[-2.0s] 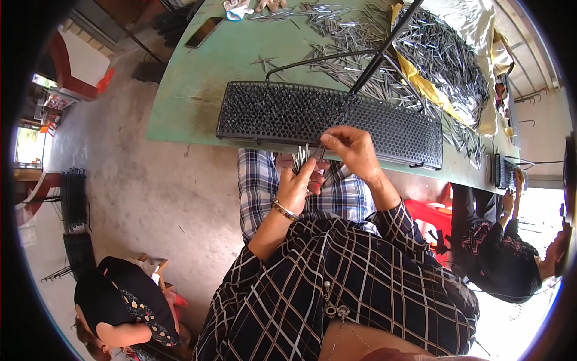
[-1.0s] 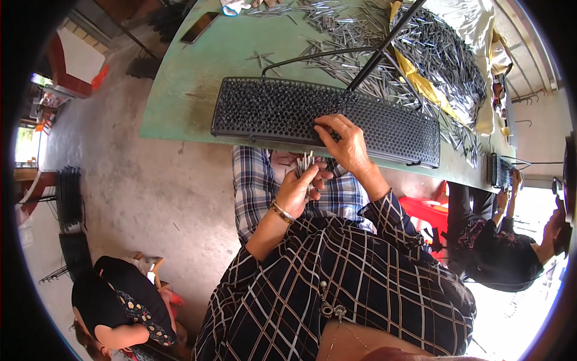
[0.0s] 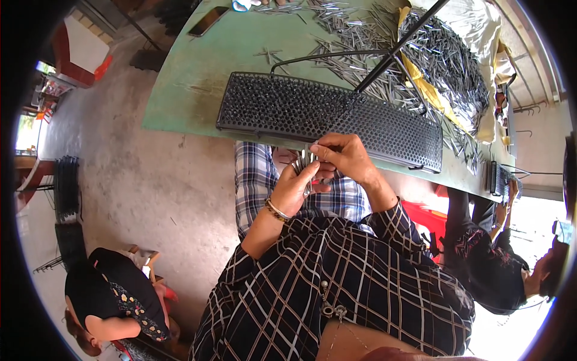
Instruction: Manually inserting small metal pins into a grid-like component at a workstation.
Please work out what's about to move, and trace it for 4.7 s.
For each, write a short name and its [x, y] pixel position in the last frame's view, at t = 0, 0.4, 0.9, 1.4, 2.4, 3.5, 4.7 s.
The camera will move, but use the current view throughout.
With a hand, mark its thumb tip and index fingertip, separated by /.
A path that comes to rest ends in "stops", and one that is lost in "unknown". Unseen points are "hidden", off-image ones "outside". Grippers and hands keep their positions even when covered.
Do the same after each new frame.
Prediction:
bundle of metal pins: [305, 162] [298, 162] [297, 166] [295, 169] [301, 169] [303, 170] [315, 169]
left hand: [315, 162]/[325, 159] [305, 162]/[314, 163] [305, 162]/[314, 157] [302, 161]/[309, 155] [310, 162]/[322, 157] [311, 168]/[321, 165] [324, 165]/[332, 165]
right hand: [315, 150]/[316, 150] [314, 124]/[313, 115] [306, 126]/[306, 114] [313, 138]/[309, 129] [324, 120]/[325, 115] [313, 130]/[315, 122] [332, 122]/[334, 117]

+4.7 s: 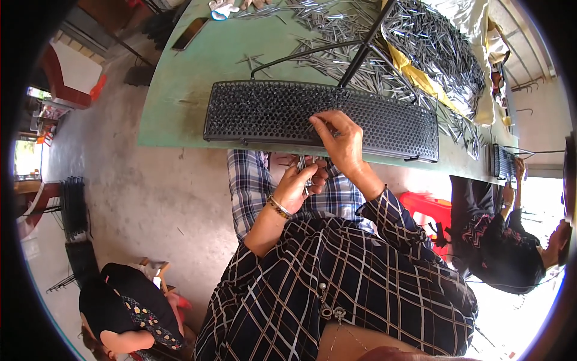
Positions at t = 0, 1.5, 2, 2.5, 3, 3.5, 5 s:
bundle of metal pins: [305, 170] [306, 170] [304, 170] [313, 168] [316, 171] [320, 171] [318, 148]
left hand: [313, 165]/[323, 164] [314, 170]/[325, 167] [312, 164]/[323, 160] [326, 161]/[339, 161] [324, 175]/[335, 164] [323, 174]/[331, 165] [320, 153]/[332, 152]
right hand: [316, 121]/[318, 116] [311, 131]/[311, 123] [314, 140]/[316, 133] [336, 134]/[334, 131] [336, 112]/[338, 105] [333, 119]/[334, 111] [331, 134]/[329, 130]

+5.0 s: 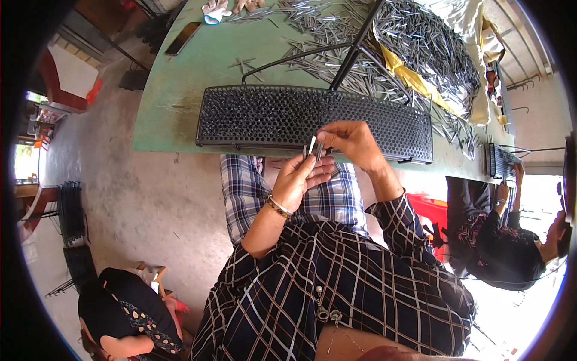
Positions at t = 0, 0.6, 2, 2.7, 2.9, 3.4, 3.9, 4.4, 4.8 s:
bundle of metal pins: [310, 152] [308, 156] hidden [310, 164] [307, 161] hidden hidden hidden hidden
right hand: [323, 137]/[321, 134] [327, 117]/[326, 110] [325, 128]/[322, 117] [319, 126]/[319, 116] [319, 132]/[318, 120] [330, 124]/[331, 116] [324, 130]/[324, 120] [429, 133]/[438, 130] [431, 139]/[421, 142]

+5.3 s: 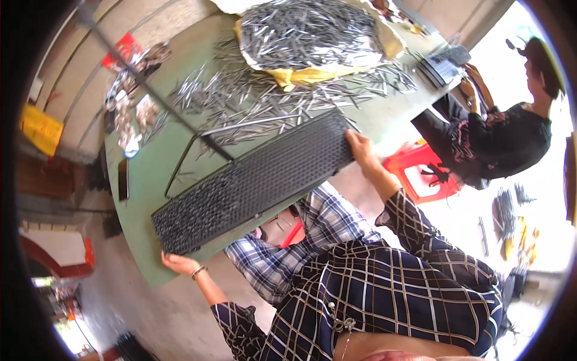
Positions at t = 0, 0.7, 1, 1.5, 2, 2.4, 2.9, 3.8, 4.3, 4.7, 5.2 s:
black perforated grid rack: [258, 183] [252, 183] [262, 182] [274, 167] stops
bundle of metal pins: hidden hidden hidden hidden hidden hidden hidden hidden hidden [294, 50] [289, 32]
left hand: [166, 255]/[162, 251] [207, 236]/[196, 227] [190, 239]/[175, 235] [306, 77]/[306, 66] [286, 58]/[270, 62] [285, 57]/[275, 62] [286, 61]/[280, 64] [300, 54]/[294, 59] [304, 45]/[293, 57] [290, 44]/[295, 54] [295, 25]/[300, 34]
right hand: [349, 132]/[348, 135] [324, 129]/[325, 130] [327, 130]/[328, 131] [364, 120]/[364, 124] [361, 122]/[363, 126] [360, 123]/[363, 127] [307, 55]/[309, 53] [300, 53]/[300, 52] [299, 52]/[296, 52] [299, 53]/[298, 47] [322, 46]/[315, 46]

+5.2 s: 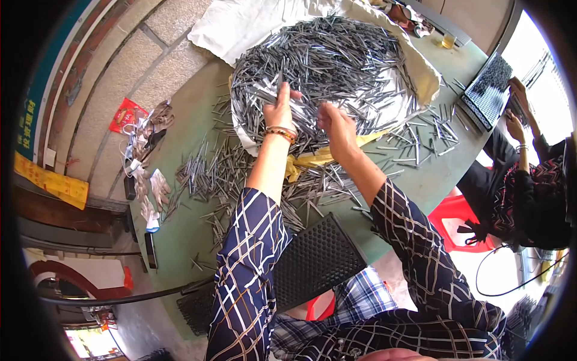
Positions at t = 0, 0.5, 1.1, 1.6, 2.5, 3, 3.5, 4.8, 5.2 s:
bundle of metal pins: [280, 95] [312, 106] [312, 115] [312, 144] [275, 322] [275, 319] [271, 321] [280, 322] [280, 321]
left hand: [286, 84]/[295, 93] [330, 104]/[324, 99] [318, 104]/[317, 104] [322, 124]/[325, 126] [279, 318]/[282, 306] [278, 315]/[284, 309] [274, 319]/[281, 314] [281, 318]/[286, 310] [281, 316]/[286, 310]
right hand: [326, 107]/[318, 106] [325, 103]/[311, 102] [326, 108]/[311, 105] [317, 98]/[305, 110] [247, 278]/[247, 270] [232, 281]/[230, 274] [239, 312]/[240, 303] [231, 279]/[233, 272] [233, 281]/[235, 274]

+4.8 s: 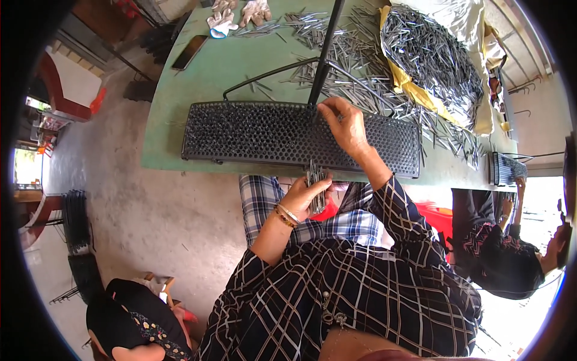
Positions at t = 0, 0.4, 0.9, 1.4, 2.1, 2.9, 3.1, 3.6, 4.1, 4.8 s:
bundle of metal pins: [316, 187] [317, 186] [316, 184] [318, 185] [320, 185] [327, 178] [325, 181] [323, 184] [323, 178] [322, 175]
left hand: [326, 180]/[331, 177] [328, 179]/[332, 177] [326, 178]/[332, 174] [327, 179]/[334, 175] [330, 179]/[335, 177] [339, 180]/[343, 175] [337, 179]/[341, 174] [333, 180]/[337, 175] [334, 176]/[338, 169] [332, 170]/[336, 161]
right hand: [322, 107]/[325, 106] [322, 111]/[325, 108] [323, 113]/[326, 109] [322, 117]/[324, 112] [318, 122]/[320, 117] [323, 151]/[321, 152] [331, 129]/[328, 128] [323, 112]/[324, 105] [319, 117]/[318, 111] [328, 149]/[326, 149]

